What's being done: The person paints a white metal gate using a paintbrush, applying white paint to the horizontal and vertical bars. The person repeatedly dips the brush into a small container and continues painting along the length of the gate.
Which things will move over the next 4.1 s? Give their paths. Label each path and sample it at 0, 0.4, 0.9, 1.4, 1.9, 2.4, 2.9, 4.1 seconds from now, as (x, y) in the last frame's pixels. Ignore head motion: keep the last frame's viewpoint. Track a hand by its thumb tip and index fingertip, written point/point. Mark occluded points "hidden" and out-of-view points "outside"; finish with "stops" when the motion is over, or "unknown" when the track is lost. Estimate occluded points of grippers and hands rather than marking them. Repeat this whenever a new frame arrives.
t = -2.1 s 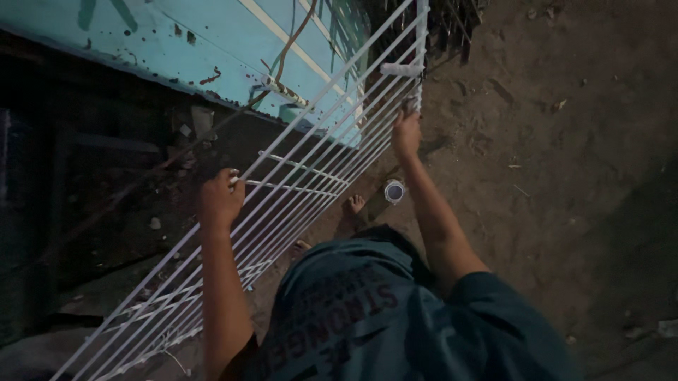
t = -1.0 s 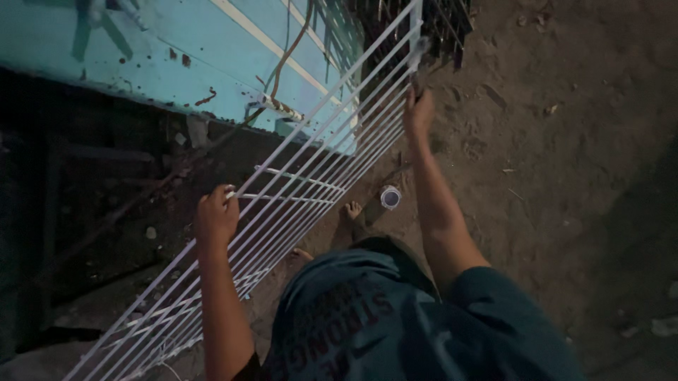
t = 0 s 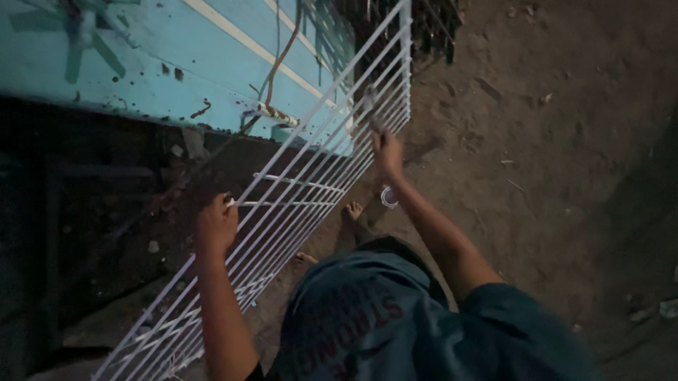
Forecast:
small paint roller: (370, 104) (362, 111) (358, 114) (340, 141) (337, 144) (331, 151) (317, 165) (298, 188)
left hand: (232, 205)/(227, 196) (234, 206)/(227, 194) (236, 205)/(230, 192) (239, 195)/(231, 185) (246, 197)/(238, 173) (195, 275)/(177, 264) (159, 301)/(124, 288) (129, 330)/(113, 312)
right hand: (372, 131)/(376, 128) (364, 137)/(369, 136) (363, 141)/(370, 140) (344, 160)/(352, 159) (338, 158)/(344, 158) (335, 167)/(338, 170) (323, 181)/(337, 186) (306, 202)/(314, 197)

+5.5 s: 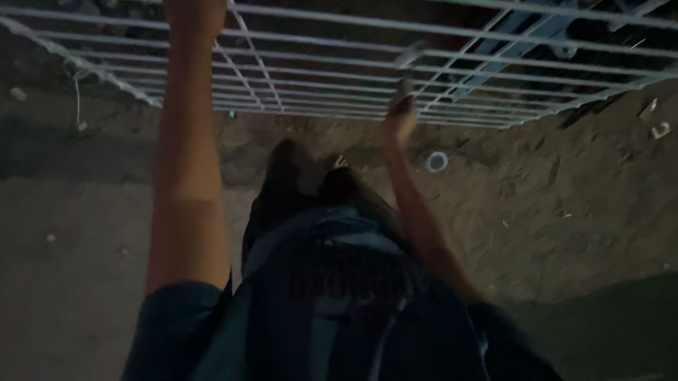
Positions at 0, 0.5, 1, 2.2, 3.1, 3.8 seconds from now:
small paint roller: (408, 58) (426, 66) (367, 59) (373, 59) (333, 54) (347, 57)
right hand: (397, 78)/(402, 77) (416, 69)/(413, 71) (355, 63)/(359, 65) (355, 58)/(352, 64) (326, 63)/(322, 67) (336, 67)/(330, 72)

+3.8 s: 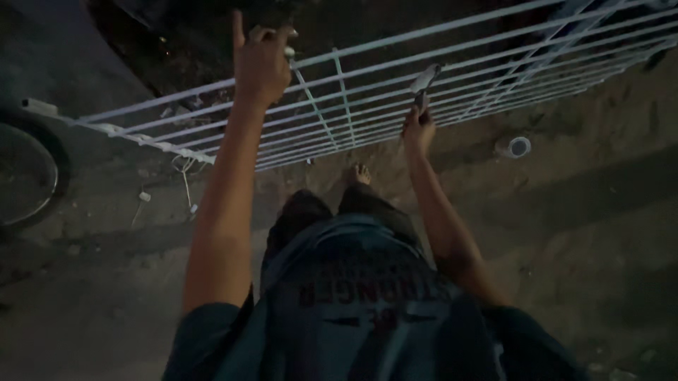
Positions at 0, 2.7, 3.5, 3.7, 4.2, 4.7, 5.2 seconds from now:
small paint roller: (425, 80) (265, 121) (269, 113) (270, 111) (268, 112) (263, 114) (276, 116)
right hand: (416, 92)/(411, 98) (256, 143)/(262, 141) (254, 136)/(257, 141) (266, 133)/(271, 135) (262, 128)/(268, 132) (260, 132)/(268, 136) (275, 138)/(277, 141)

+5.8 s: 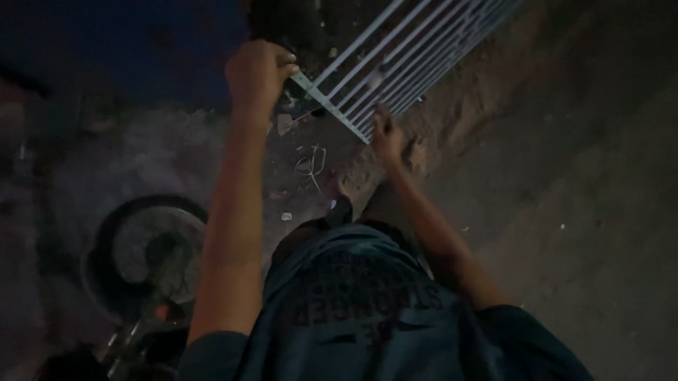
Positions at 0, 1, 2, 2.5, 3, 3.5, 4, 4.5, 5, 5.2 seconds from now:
small paint roller: (375, 80) (353, 95) (350, 113) (407, 51) (332, 118) (374, 88) (386, 61) (355, 105) (409, 45) (432, 36)
left hand: (296, 69)/(287, 56) (283, 66)/(269, 53) (289, 66)/(279, 53) (285, 68)/(277, 56) (286, 67)/(276, 54) (293, 63)/(284, 53) (293, 67)/(283, 57) (297, 67)/(286, 57) (296, 63)/(286, 55) (298, 66)/(289, 52)
right hand: (374, 111)/(381, 103) (350, 132)/(358, 132) (352, 147)/(358, 151) (391, 71)/(397, 69) (338, 150)/(346, 148) (377, 123)/(362, 137) (382, 89)/(365, 105) (357, 134)/(344, 149) (405, 72)/(389, 95) (420, 72)/(407, 85)

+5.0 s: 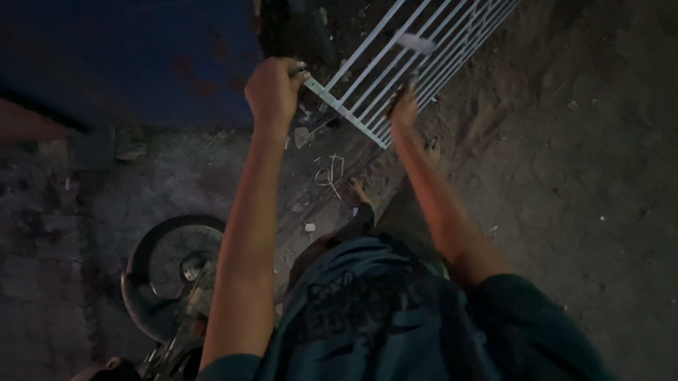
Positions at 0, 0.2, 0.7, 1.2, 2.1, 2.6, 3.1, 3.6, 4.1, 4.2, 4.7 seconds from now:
small paint roller: (416, 45) (440, 34) (436, 81) (363, 79) (363, 74) (376, 58) outside outside outside outside (374, 65)
left hand: (308, 74)/(297, 68) (310, 77)/(300, 64) (320, 71)/(305, 61) (329, 64)/(317, 58) (334, 71)/(317, 63) (328, 74)/(313, 65) (318, 80)/(303, 73) (305, 95)/(280, 84) (296, 99)/(275, 89) (297, 97)/(278, 88) (310, 95)/(287, 82)
right hand: (416, 72)/(401, 96) (431, 70)/(418, 85) (440, 128)/(430, 135) (366, 116)/(360, 124) (371, 112)/(362, 123) (375, 100)/(368, 113) (428, 31)/(418, 46) (428, 33)/(417, 47) (439, 23)/(427, 39) (425, 50)/(416, 64) (392, 109)/(381, 123)

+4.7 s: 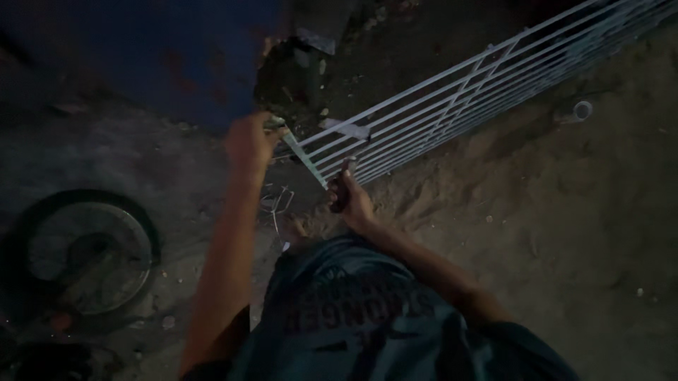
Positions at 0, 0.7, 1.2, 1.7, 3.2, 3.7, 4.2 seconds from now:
small paint roller: (347, 131) (331, 139) (417, 93) (473, 60) (490, 61) (460, 62) (475, 51)
left hand: (284, 134)/(268, 115) (290, 133)/(273, 116) (280, 129)/(269, 118) (264, 133)/(249, 122) (242, 138)/(234, 130) (209, 137)/(198, 140) (210, 131)/(202, 136)
right hand: (349, 173)/(337, 181) (352, 180)/(335, 184) (412, 130)/(395, 139) (459, 90)/(440, 91) (476, 92)/(457, 104) (450, 94)/(433, 108) (456, 87)/(438, 99)

